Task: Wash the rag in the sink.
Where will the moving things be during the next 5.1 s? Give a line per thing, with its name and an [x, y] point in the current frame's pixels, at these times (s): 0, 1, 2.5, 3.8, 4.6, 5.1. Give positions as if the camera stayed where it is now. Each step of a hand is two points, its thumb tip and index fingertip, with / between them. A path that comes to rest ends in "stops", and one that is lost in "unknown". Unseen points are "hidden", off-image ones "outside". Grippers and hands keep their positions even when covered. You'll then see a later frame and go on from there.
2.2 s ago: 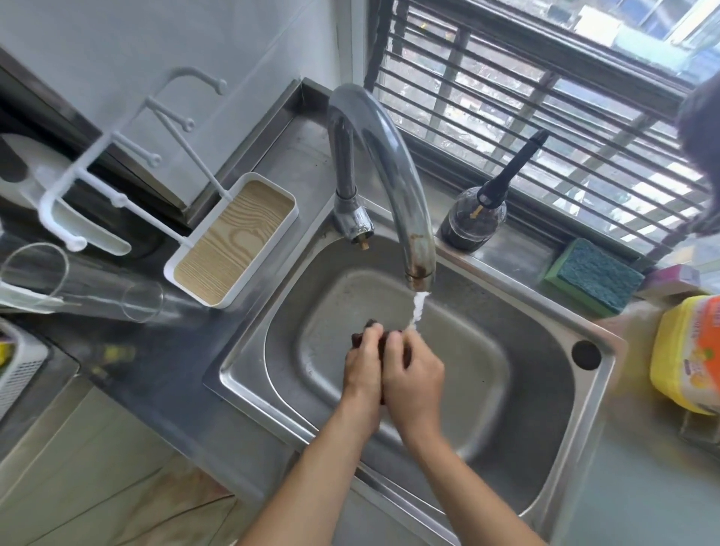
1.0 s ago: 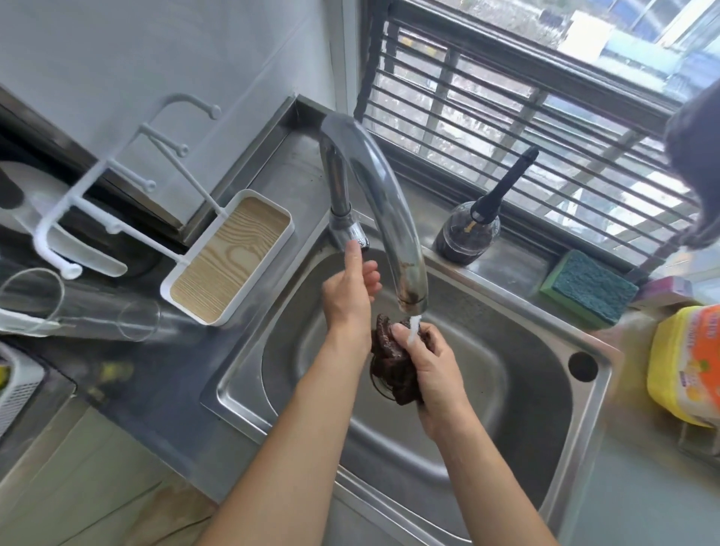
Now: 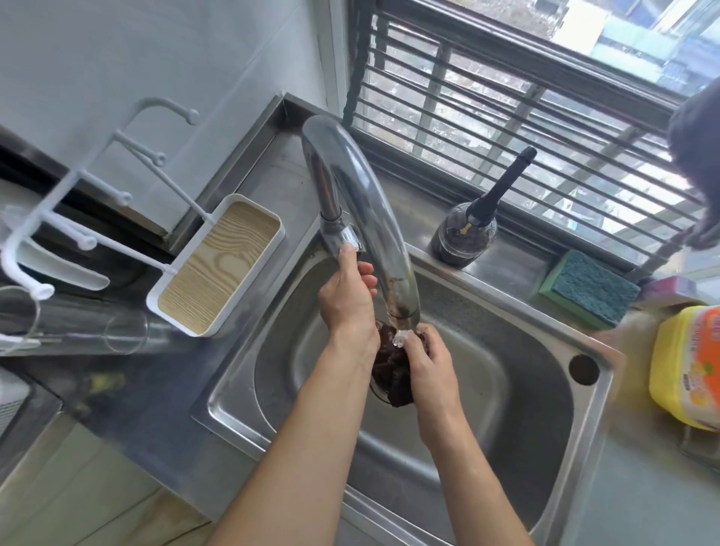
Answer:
brown rag: [394, 366] [386, 373] [394, 393] [384, 401] [388, 416] [393, 422]
left hand: [345, 251]/[375, 262] [358, 373]/[360, 317] [414, 435]/[400, 361] [395, 446]/[391, 386] [394, 386]/[397, 385] [387, 378]/[390, 392]
right hand: [401, 330]/[397, 338] [389, 327]/[383, 327] [409, 406]/[398, 375] [375, 409]/[382, 396] [375, 441]/[358, 430] [376, 439]/[368, 437]

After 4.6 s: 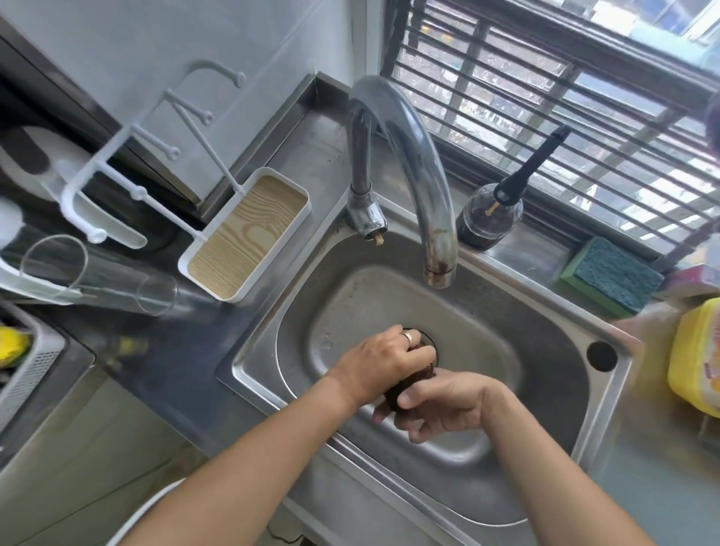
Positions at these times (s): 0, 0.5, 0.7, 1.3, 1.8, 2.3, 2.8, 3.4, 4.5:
brown rag: [405, 388] [409, 394] [401, 383] [400, 384] [403, 380] [413, 392] [398, 375] [393, 384] [396, 345]
left hand: [411, 361]/[414, 361] [405, 353]/[407, 366] [388, 357]/[394, 359] [384, 384]/[383, 376] [389, 381]/[388, 380] [410, 357]/[404, 364] [381, 353]/[388, 352] [382, 392]/[379, 392] [387, 338]/[373, 323]
right hand: [393, 409]/[374, 401] [393, 407]/[384, 408] [387, 420]/[400, 410] [403, 379]/[404, 371] [405, 383]/[410, 374] [399, 403]/[366, 415] [390, 397]/[402, 386] [403, 380]/[403, 377] [391, 369]/[398, 343]

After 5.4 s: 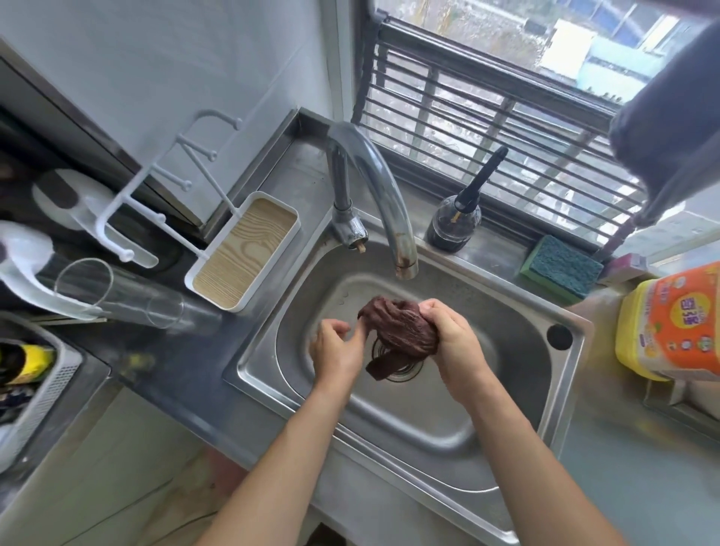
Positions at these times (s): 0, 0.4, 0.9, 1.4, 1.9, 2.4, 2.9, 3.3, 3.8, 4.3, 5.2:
brown rag: [398, 333] [393, 336] [401, 324] [399, 355] [401, 334] [400, 336] [405, 331] [400, 339] [404, 315] [395, 334] [404, 319]
left hand: [362, 319]/[352, 329] [388, 315]/[403, 312] [365, 294]/[389, 299] [382, 315]/[393, 313] [337, 290]/[355, 305] [390, 333]/[379, 341] [394, 322]/[410, 320] [364, 292]/[370, 317] [341, 308]/[355, 304] [313, 309]/[329, 314] [324, 293]/[316, 300]
right hand: [420, 310]/[414, 321] [415, 333]/[418, 353] [427, 308]/[434, 325] [430, 304]/[401, 326] [447, 311]/[444, 303] [440, 333]/[421, 310] [446, 322]/[423, 315] [423, 323]/[415, 340] [462, 302]/[475, 319] [462, 346]/[457, 319] [482, 301]/[486, 305]

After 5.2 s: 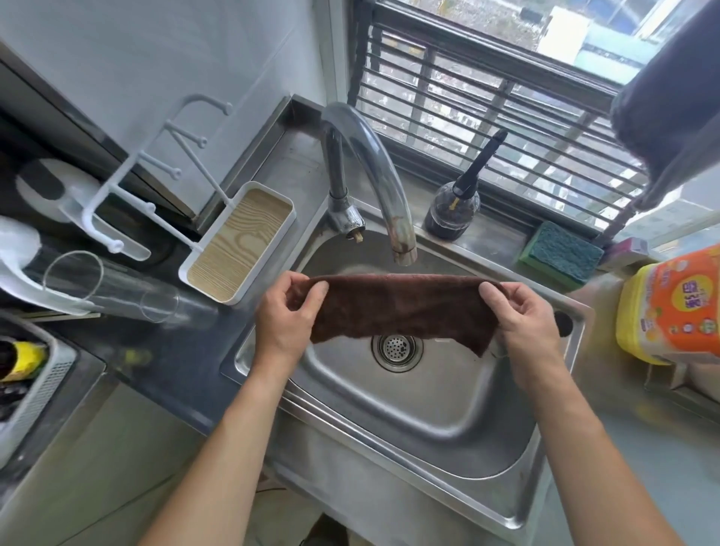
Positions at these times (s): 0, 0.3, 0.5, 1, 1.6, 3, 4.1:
brown rag: [403, 308] [394, 316] [392, 319] [392, 323] [388, 326] [431, 350] [641, 416]
left hand: [322, 283]/[313, 291] [382, 296]/[381, 300] [400, 307]/[395, 297] [387, 308]/[381, 308] [366, 299]/[364, 292] [405, 346]/[416, 318] [608, 399]/[605, 353]
right hand: [482, 289]/[486, 292] [406, 303]/[407, 309] [406, 329]/[388, 304] [424, 329]/[409, 307] [417, 326]/[430, 323] [448, 372]/[460, 331] [673, 427]/[690, 440]

